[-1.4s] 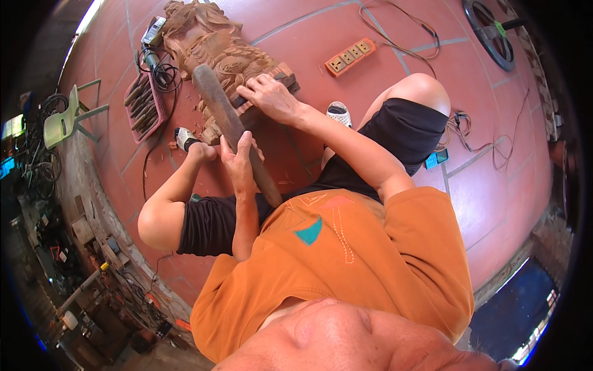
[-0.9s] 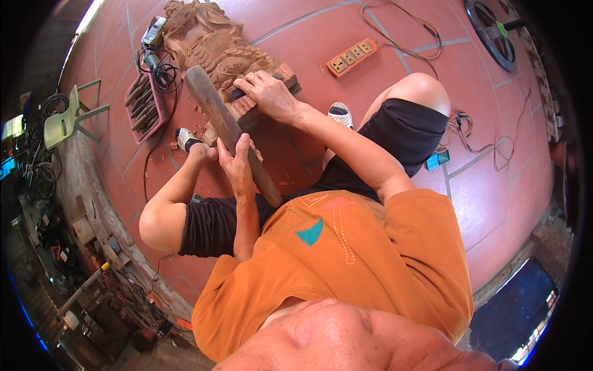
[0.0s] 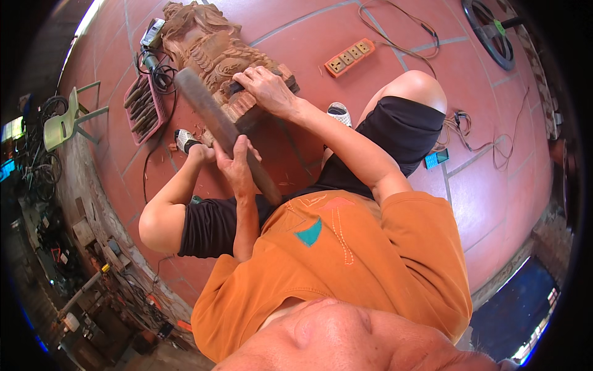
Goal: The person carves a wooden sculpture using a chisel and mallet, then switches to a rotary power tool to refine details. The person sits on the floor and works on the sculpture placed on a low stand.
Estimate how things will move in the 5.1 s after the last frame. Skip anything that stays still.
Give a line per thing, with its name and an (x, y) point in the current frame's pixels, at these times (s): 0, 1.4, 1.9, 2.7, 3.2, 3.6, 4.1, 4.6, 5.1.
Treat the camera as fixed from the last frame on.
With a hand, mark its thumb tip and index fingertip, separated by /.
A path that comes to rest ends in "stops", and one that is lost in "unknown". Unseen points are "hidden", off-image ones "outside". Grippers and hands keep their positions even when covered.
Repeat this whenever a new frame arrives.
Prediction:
long wooden mallet: (228, 134) (222, 136) (216, 137) (242, 131) (241, 130) (239, 129) (192, 98) (234, 61) (238, 61)
dark-handled chisel: (245, 85) (243, 85) (244, 80) (302, 47) (295, 49) (290, 49) (285, 49) (282, 52) (284, 54)
left hand: (242, 136)/(234, 133) (238, 136)/(229, 131) (236, 134)/(230, 133) (256, 133)/(249, 132) unknown
right hand: (251, 88)/(237, 76) (245, 91)/(232, 77) (246, 85)/(236, 72) (294, 43)/(299, 35) (285, 49)/(290, 40) (278, 54)/(283, 42) (274, 54)/(283, 43) (272, 54)/(279, 46) (275, 54)/(279, 47)

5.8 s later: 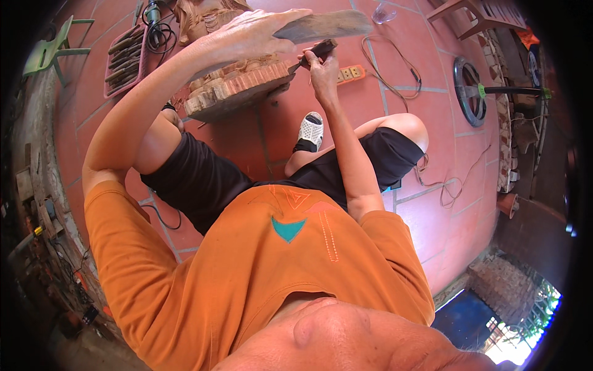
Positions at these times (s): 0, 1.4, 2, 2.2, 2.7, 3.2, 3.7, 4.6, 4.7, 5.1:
left hand: (288, 46)/(309, 9) (283, 45)/(295, 10) (284, 46)/(299, 9) (286, 46)/(299, 9) (299, 44)/(313, 12) (297, 41)/(320, 7) (295, 43)/(311, 11) (284, 40)/(298, 8) stops

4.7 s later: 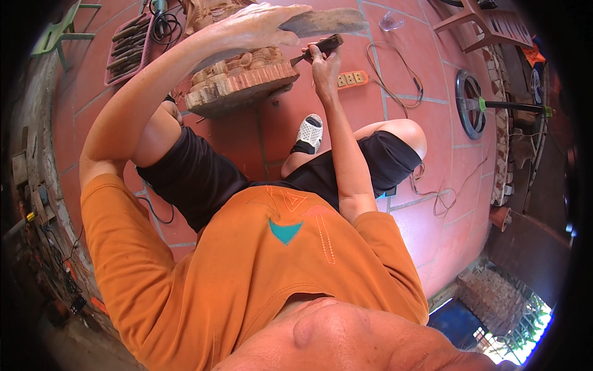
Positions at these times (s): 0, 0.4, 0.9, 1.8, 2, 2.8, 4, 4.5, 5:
long wooden mallet: (278, 32) (278, 32) (282, 34) (289, 37) (288, 16) (263, 20) (242, 27) (220, 40) (211, 67)
dark-handled chisel: (316, 50) (317, 50) (318, 50) (311, 51) (311, 47) (325, 55) (318, 55) (311, 54) (297, 54)
right hand: (310, 45)/(320, 41) (310, 45)/(320, 40) (313, 45)/(322, 40) (307, 44)/(314, 41) (302, 45)/(310, 41) (321, 49)/(328, 46) (310, 54)/(318, 47) (299, 55)/(312, 48) (288, 57)/(299, 46)

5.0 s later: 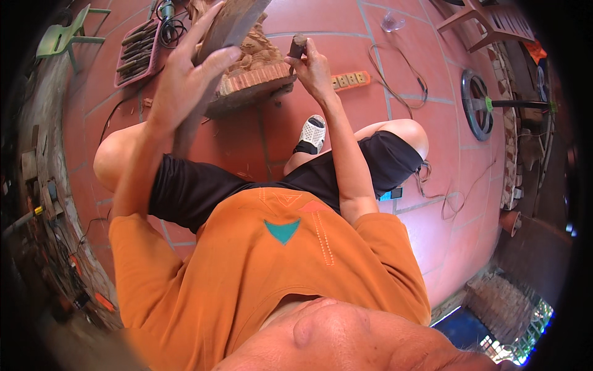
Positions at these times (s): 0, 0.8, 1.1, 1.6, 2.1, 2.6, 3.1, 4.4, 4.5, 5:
long wooden mallet: (206, 65) (253, 100) (234, 97) (246, 98) (245, 99) (241, 90) (243, 89) (224, 118) (223, 114) (228, 112)
dark-handled chisel: (296, 54) (295, 55) (314, 51) (301, 55) (300, 54) (292, 57) (288, 58) (258, 84) (256, 79) (257, 77)
left hand: (232, 51)/(224, 8) (264, 99)/(244, 65) (247, 92)/(225, 65) (258, 98)/(235, 68) (259, 99)/(236, 68) (260, 99)/(244, 88) (265, 101)/(243, 82) (237, 119)/(231, 118) (236, 116)/(229, 114) (240, 115)/(234, 113)
right hand: (287, 57)/(297, 46) (285, 62)/(295, 50) (301, 55)/(311, 45) (289, 61)/(300, 50) (288, 62)/(300, 51) (285, 65)/(290, 53) (282, 66)/(287, 53) (256, 86)/(251, 74) (257, 83)/(251, 70) (257, 79)/(251, 66)

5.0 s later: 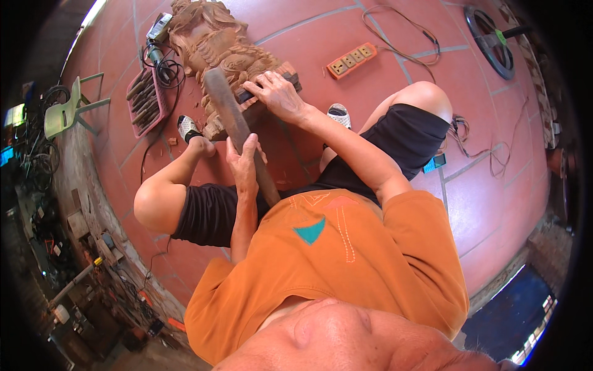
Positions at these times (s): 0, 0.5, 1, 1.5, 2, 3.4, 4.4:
dark-handled chisel: (257, 91) (255, 90) (252, 92) (254, 88) (252, 93) (248, 84) (307, 53)
right hand: (258, 93)/(246, 83) (256, 95)/(242, 86) (258, 92)/(241, 84) (256, 91)/(241, 81) (253, 97)/(239, 87) (255, 84)/(240, 75) (300, 51)/(305, 41)

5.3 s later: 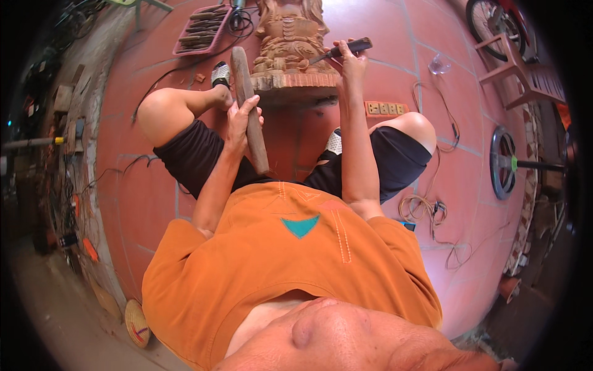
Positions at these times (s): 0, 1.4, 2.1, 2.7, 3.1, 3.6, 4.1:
long wooden mallet: (249, 110) hidden (231, 98) stops
dark-handled chisel: (341, 51) (351, 70) (314, 71) (262, 113) (301, 128) (358, 131) (351, 116)
left hand: (254, 96)/(251, 100) (208, 131)/(205, 131) (211, 139)/(208, 139) (234, 117)/(235, 116) (239, 116)/(241, 115) (242, 114)/(244, 113) (236, 112)/(239, 111)
right hand: (339, 41)/(347, 40) (353, 59)/(357, 58) (309, 66)/(313, 62) (259, 122)/(260, 108) (299, 134)/(296, 122) (353, 131)/(358, 123) (351, 115)/(354, 109)

